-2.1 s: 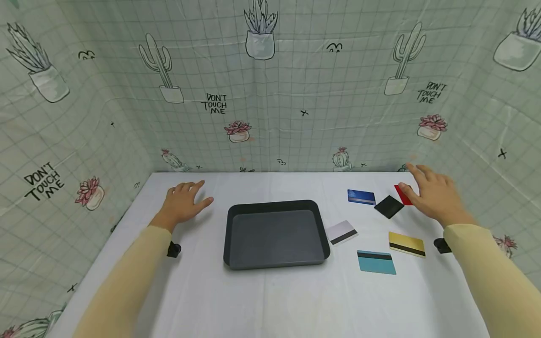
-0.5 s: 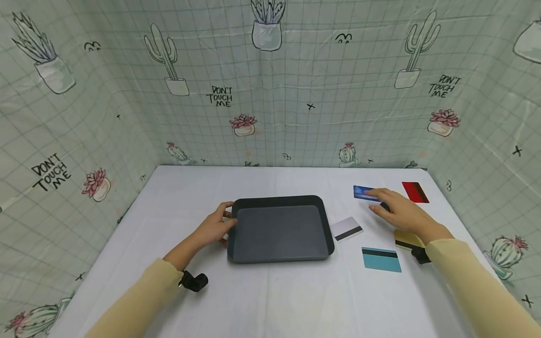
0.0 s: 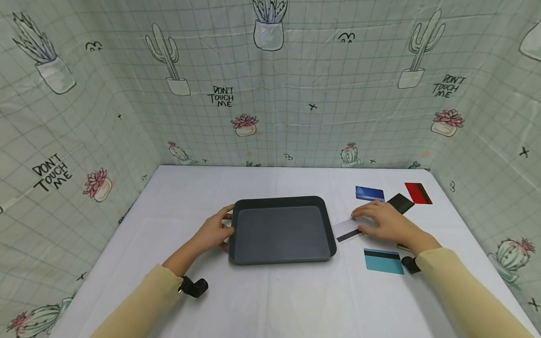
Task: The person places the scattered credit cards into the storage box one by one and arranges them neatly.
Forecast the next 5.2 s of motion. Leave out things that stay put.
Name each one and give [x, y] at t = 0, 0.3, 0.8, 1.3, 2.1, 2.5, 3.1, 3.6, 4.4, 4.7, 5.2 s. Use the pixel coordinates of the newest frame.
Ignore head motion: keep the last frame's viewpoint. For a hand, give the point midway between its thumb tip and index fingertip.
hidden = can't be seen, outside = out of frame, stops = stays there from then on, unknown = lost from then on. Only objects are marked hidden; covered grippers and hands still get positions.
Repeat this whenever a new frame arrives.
white credit card: [347, 229] [348, 229] [347, 229] [344, 227] [347, 211] [350, 209] [348, 206] [343, 204] [324, 206] [319, 207] [311, 214]
right hand: [356, 221] [353, 228] [351, 230] [352, 228] [360, 209] [362, 206] [362, 202] [358, 200] [341, 200] [334, 202] [326, 207]

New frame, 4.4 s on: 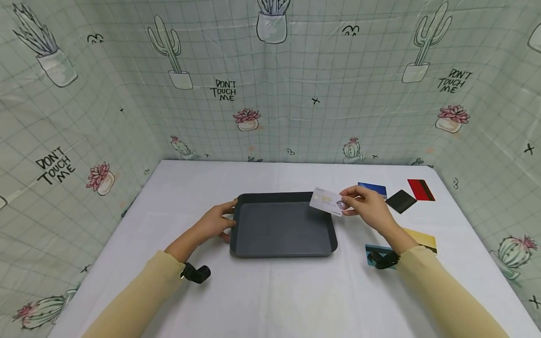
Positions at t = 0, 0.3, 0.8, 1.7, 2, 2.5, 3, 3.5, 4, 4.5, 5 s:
white credit card: [326, 202] [321, 203] [313, 210] [302, 211] [299, 212] [291, 216] [283, 222] [277, 225] [272, 227] [267, 232] [261, 237]
right hand: [343, 196] [336, 198] [327, 203] [317, 204] [314, 205] [305, 208] [297, 213] [291, 215] [286, 218] [280, 223] [274, 226]

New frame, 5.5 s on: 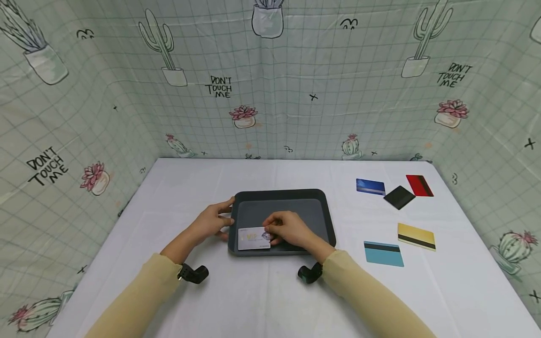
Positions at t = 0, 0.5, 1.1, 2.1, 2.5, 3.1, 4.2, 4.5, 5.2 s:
right hand: [266, 227] [262, 230] [264, 232] [263, 230] [263, 230] [272, 224] [309, 208] [319, 208] [338, 214]

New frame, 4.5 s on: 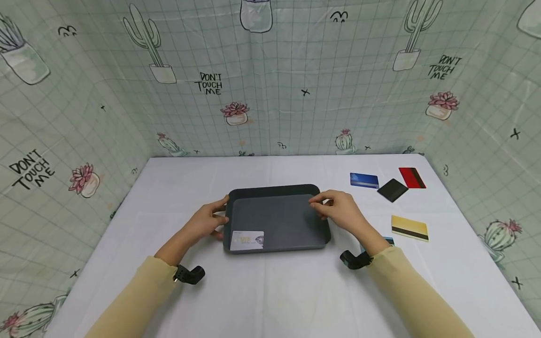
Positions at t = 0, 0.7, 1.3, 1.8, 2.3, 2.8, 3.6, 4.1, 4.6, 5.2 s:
teal VIP credit card: [387, 241] [387, 241] [387, 241] [387, 241] [387, 241] [369, 246] [368, 249] [367, 251] [361, 238] [356, 228]
right hand: [313, 204] [332, 209] [348, 213] [359, 222] [366, 231] [368, 242] [366, 247] [363, 244] [368, 231] [368, 224]

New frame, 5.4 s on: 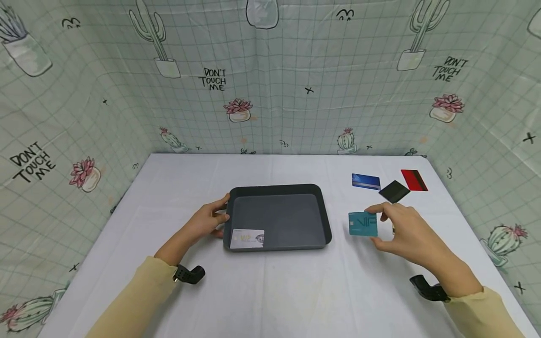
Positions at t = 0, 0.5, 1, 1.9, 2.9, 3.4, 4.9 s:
teal VIP credit card: [363, 223] [348, 218] [336, 215] [302, 211] [281, 212] [274, 214] [264, 216]
right hand: [370, 224] [357, 218] [347, 216] [316, 210] [292, 211] [285, 213] [274, 214]

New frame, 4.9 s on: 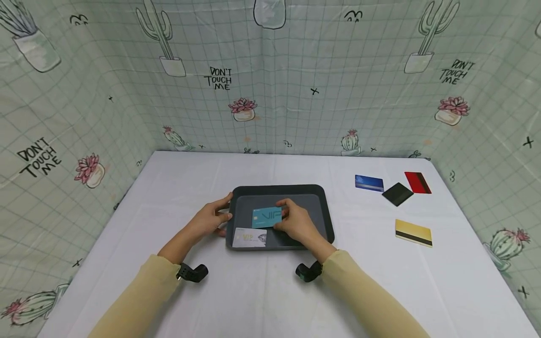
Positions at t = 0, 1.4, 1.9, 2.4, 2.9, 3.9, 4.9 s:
teal VIP credit card: [267, 217] [254, 219] stops
right hand: [277, 215] [266, 215] [263, 215] [263, 217] [263, 217] [279, 208] [317, 199]

